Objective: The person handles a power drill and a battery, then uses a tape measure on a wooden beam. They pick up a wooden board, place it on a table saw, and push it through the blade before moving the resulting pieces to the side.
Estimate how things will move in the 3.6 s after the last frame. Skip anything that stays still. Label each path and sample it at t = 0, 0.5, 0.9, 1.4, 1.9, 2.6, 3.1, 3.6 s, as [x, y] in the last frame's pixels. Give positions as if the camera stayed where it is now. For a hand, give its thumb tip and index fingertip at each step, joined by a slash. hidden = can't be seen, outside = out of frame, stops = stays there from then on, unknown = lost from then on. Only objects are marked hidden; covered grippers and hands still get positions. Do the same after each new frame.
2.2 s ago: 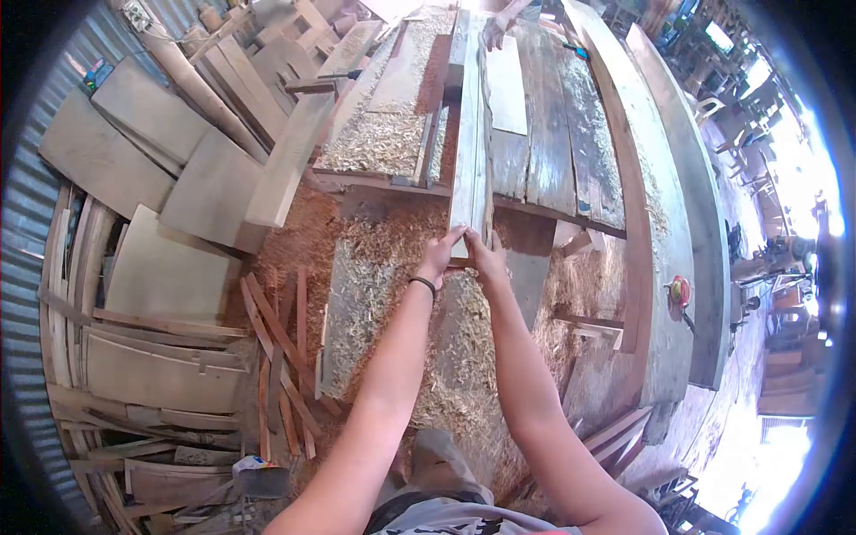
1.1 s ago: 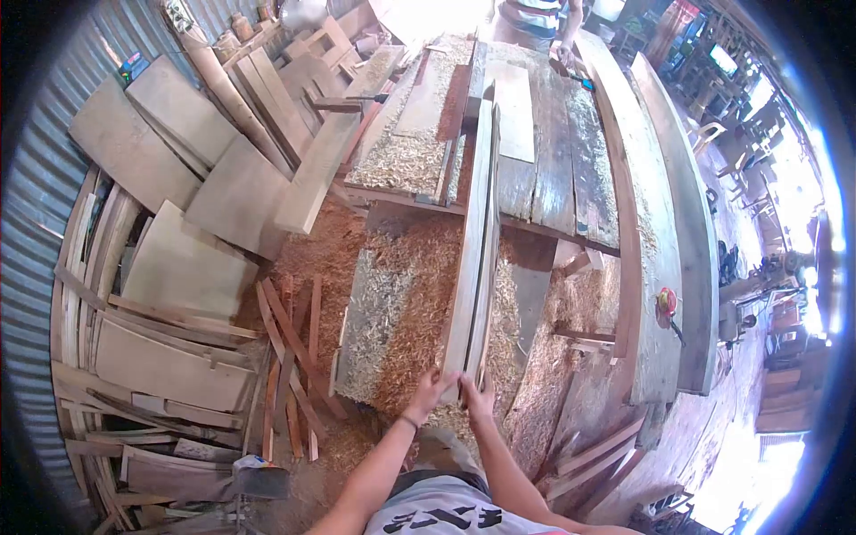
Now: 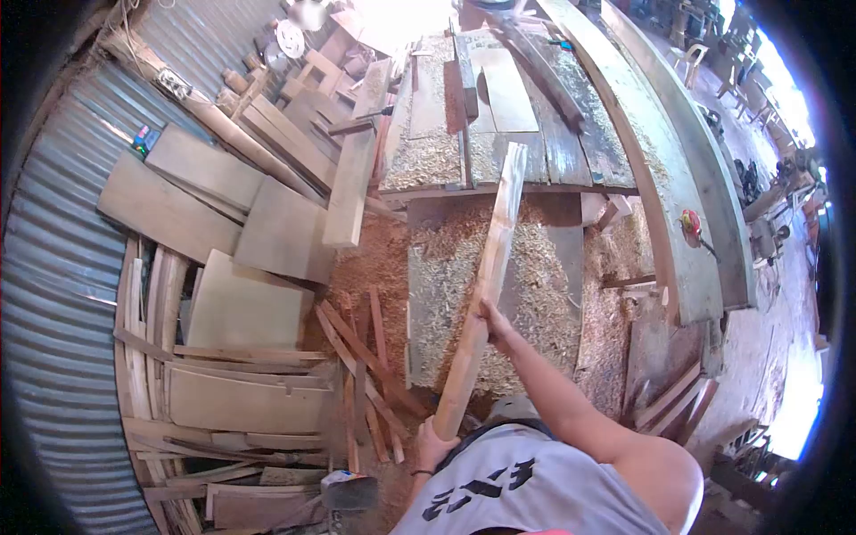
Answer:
pale squared wooden strip: [487, 284] [510, 384] [589, 426] [671, 414] stops
left hand: [457, 439]/[433, 417] [383, 460]/[374, 435] [521, 454]/[522, 425] [521, 451]/[522, 433] [464, 436]/[464, 438] [471, 416]/[471, 421] [432, 458]/[431, 461] [400, 445]/[403, 447]
right hand: [483, 300]/[473, 309] [489, 391]/[484, 395] [606, 411]/[594, 416] [743, 427]/[758, 430] [564, 463]/[566, 465] [511, 430]/[513, 423] [540, 453]/[544, 454] [516, 449]/[520, 447]

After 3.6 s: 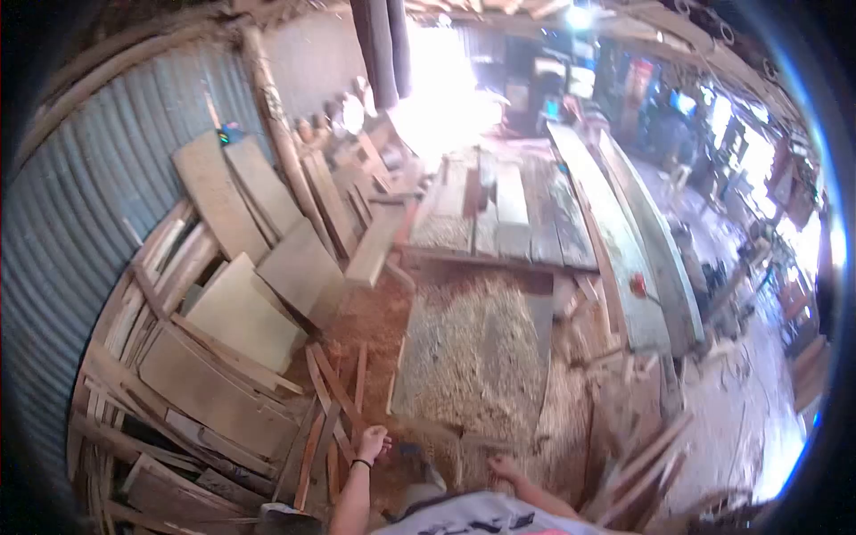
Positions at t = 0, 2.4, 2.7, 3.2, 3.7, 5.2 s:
right hand: [487, 463]/[490, 466] [554, 438]/[553, 442] [557, 446]/[555, 451] [543, 518]/[544, 520] [552, 511]/[549, 516] [547, 487]/[543, 491]

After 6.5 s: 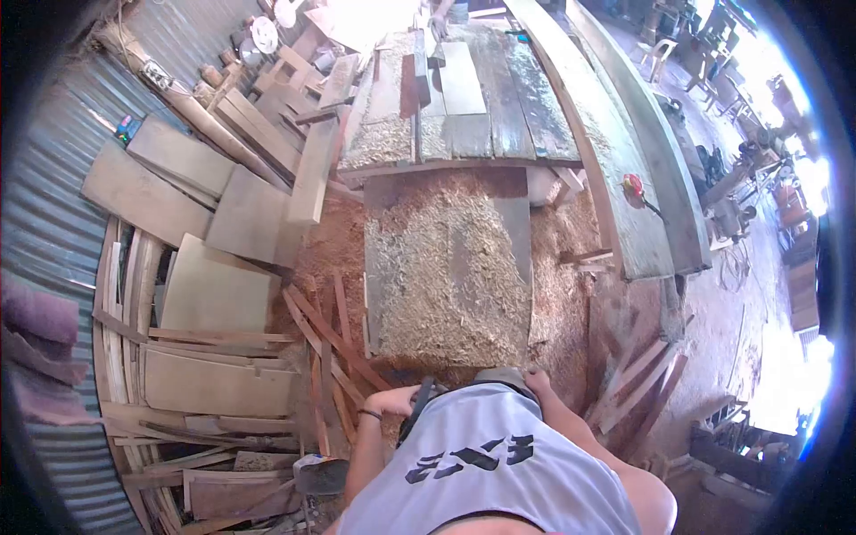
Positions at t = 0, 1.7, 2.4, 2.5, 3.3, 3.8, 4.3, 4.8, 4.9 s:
long pale wooden board: [431, 47] [431, 47] [431, 47] [431, 47] [431, 47] [431, 47] [414, 76] [406, 76] [407, 76]
left hand: [423, 422]/[436, 396] outside [374, 320]/[371, 323] [408, 285]/[406, 273] [403, 402]/[398, 401] [434, 169]/[424, 153] [430, 157]/[426, 138] stops
right hand: [525, 373]/[528, 374] [526, 357]/[529, 358] [519, 354]/[522, 356] [518, 351]/[520, 354] [487, 240]/[491, 245] [478, 240]/[479, 238] [440, 111]/[443, 101] [440, 123]/[452, 116] [441, 125]/[454, 119]

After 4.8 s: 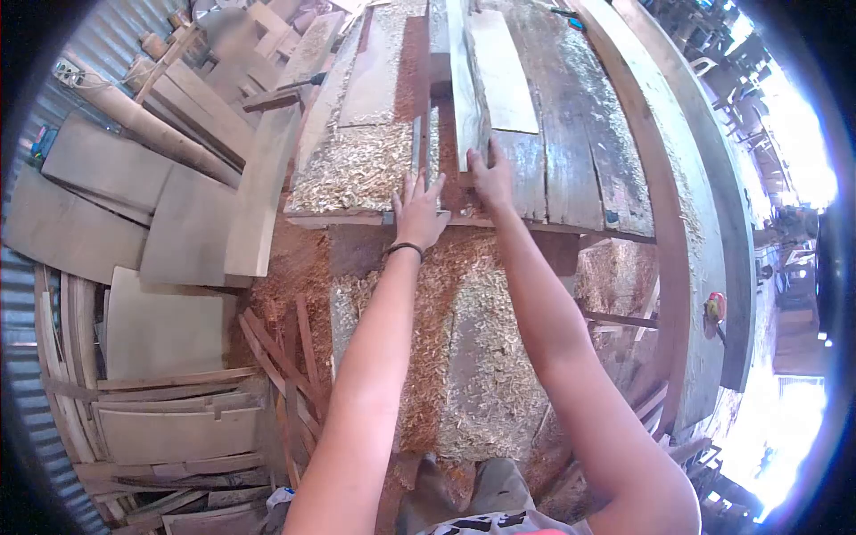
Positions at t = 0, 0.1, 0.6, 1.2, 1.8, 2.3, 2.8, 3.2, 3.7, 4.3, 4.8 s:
long pale wooden board: [464, 78] [471, 80] [512, 119] [555, 249] [561, 362] [550, 442] outside outside [516, 513] outside outside
thin bark-edged wooden strip: hidden hidden hidden hidden [497, 165] [496, 177] [497, 190] [501, 215] [495, 296] [516, 434] [601, 363]
left hand: [447, 215]/[442, 175] [447, 215]/[442, 174] [444, 210]/[443, 175] [447, 192]/[441, 175] [472, 229]/[455, 224] [486, 256]/[491, 251] [487, 285]/[490, 276] [488, 308]/[492, 301] [476, 431]/[471, 412] outside outside
right hand: [472, 152]/[493, 138] [472, 156]/[494, 145] [475, 189]/[500, 186] [478, 226]/[489, 233] [482, 258]/[491, 265] [484, 295]/[502, 282] [484, 325]/[505, 305] [486, 353]/[505, 328] [469, 458]/[489, 432] [503, 522]/[485, 520] [556, 458]/[557, 449]

